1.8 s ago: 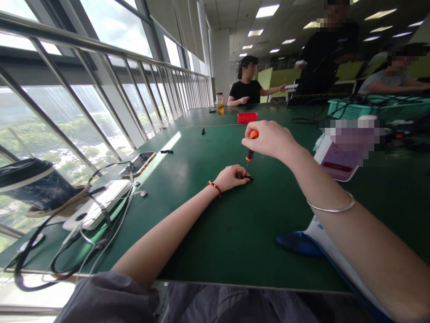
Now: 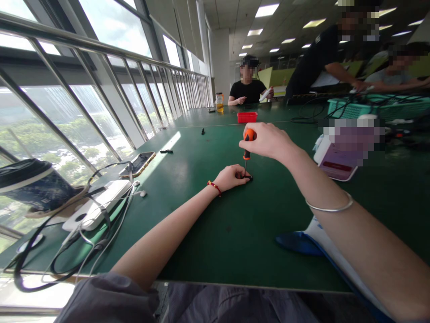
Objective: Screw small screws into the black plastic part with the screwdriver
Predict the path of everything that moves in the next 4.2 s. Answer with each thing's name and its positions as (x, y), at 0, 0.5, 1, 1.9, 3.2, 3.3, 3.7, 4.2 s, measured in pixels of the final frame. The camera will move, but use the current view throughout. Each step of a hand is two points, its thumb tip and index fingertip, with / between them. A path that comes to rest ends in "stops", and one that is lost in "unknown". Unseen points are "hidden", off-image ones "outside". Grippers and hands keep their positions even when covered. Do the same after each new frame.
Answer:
orange and black screwdriver: (247, 151) (251, 152) (250, 151) (250, 152) (256, 157) (252, 164) (248, 166) (247, 166)
left hand: (250, 182)/(240, 180) (249, 182)/(240, 180) (249, 181)/(240, 180) (249, 181)/(240, 180) (245, 178)/(245, 176) (243, 176)/(243, 174) stops
right hand: (240, 143)/(246, 142) (243, 136)/(249, 144) (244, 141)/(248, 141) (244, 138)/(249, 141) (259, 162)/(254, 160) (254, 172)/(249, 169) (247, 174)/(245, 171) (246, 175)/(245, 173)

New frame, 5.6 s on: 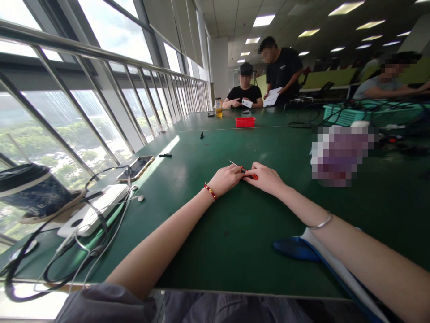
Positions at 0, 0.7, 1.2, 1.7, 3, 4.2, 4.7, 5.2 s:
orange and black screwdriver: (245, 170) (244, 171) (244, 171) (249, 170) (252, 164) stops
black plastic part: (242, 176) (241, 176) (241, 177) (241, 177) (232, 172) (177, 167) stops
left hand: (242, 179)/(243, 177) (240, 179)/(244, 179) (238, 177)/(244, 176) (240, 175)/(245, 173) (234, 174)/(235, 174) (176, 164)/(175, 164) stops
right hand: (245, 178)/(243, 177) (245, 178)/(243, 177) (244, 178)/(243, 178) (246, 173)/(243, 173) (255, 166)/(251, 167) (254, 168)/(250, 170) stops

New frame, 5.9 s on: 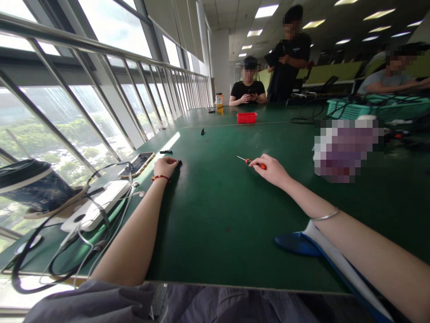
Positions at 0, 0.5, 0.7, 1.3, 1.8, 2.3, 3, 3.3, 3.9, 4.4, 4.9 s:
orange and black screwdriver: (251, 162) (251, 163) (251, 163) (251, 162) (256, 144) (255, 143) (252, 144) stops
black plastic part: (178, 163) (178, 163) (178, 163) (178, 163) (234, 170) (240, 170) stops
left hand: (178, 163)/(176, 162) (178, 163)/(176, 162) (178, 163)/(176, 162) (177, 161)/(175, 161) (234, 171)/(233, 171) (240, 171)/(239, 172) stops
right hand: (254, 166)/(250, 167) (254, 166)/(250, 168) (254, 166)/(250, 168) (254, 169)/(249, 167) (254, 139)/(257, 142) (253, 127)/(260, 133) (250, 129)/(257, 136) (249, 130)/(256, 137) (246, 128)/(252, 138) (245, 129)/(250, 139) (248, 133)/(251, 134)

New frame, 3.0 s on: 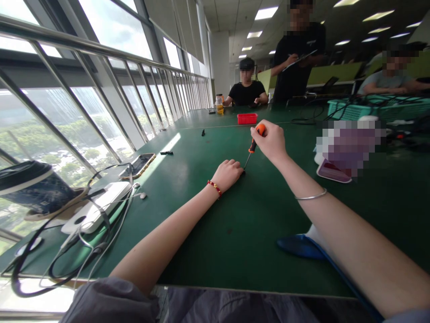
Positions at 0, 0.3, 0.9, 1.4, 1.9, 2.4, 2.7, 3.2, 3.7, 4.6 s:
right hand: (252, 130)/(259, 137) (250, 131)/(257, 138) (247, 129)/(254, 139) (247, 130)/(252, 140) (249, 134)/(252, 135) (248, 131)/(253, 138) (250, 134)/(252, 133) (246, 132)/(252, 141) (247, 138)/(249, 137) (245, 133)/(252, 140)

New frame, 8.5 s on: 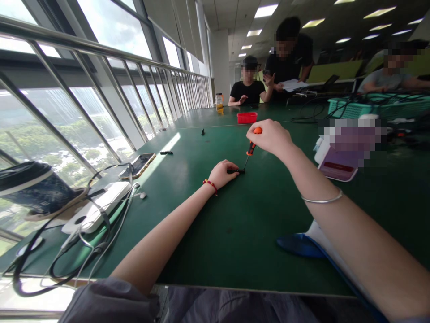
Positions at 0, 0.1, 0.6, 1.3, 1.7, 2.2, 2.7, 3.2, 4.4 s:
orange and black screwdriver: (251, 148) (250, 148) (249, 147) (244, 148) stops
right hand: (246, 134)/(250, 138) (245, 137)/(249, 134) (245, 135)/(250, 139) (240, 137)/(244, 142) (239, 135)/(243, 141) (238, 140)/(240, 136) (233, 139)/(240, 138) (231, 136)/(242, 141) (232, 139)/(241, 143)

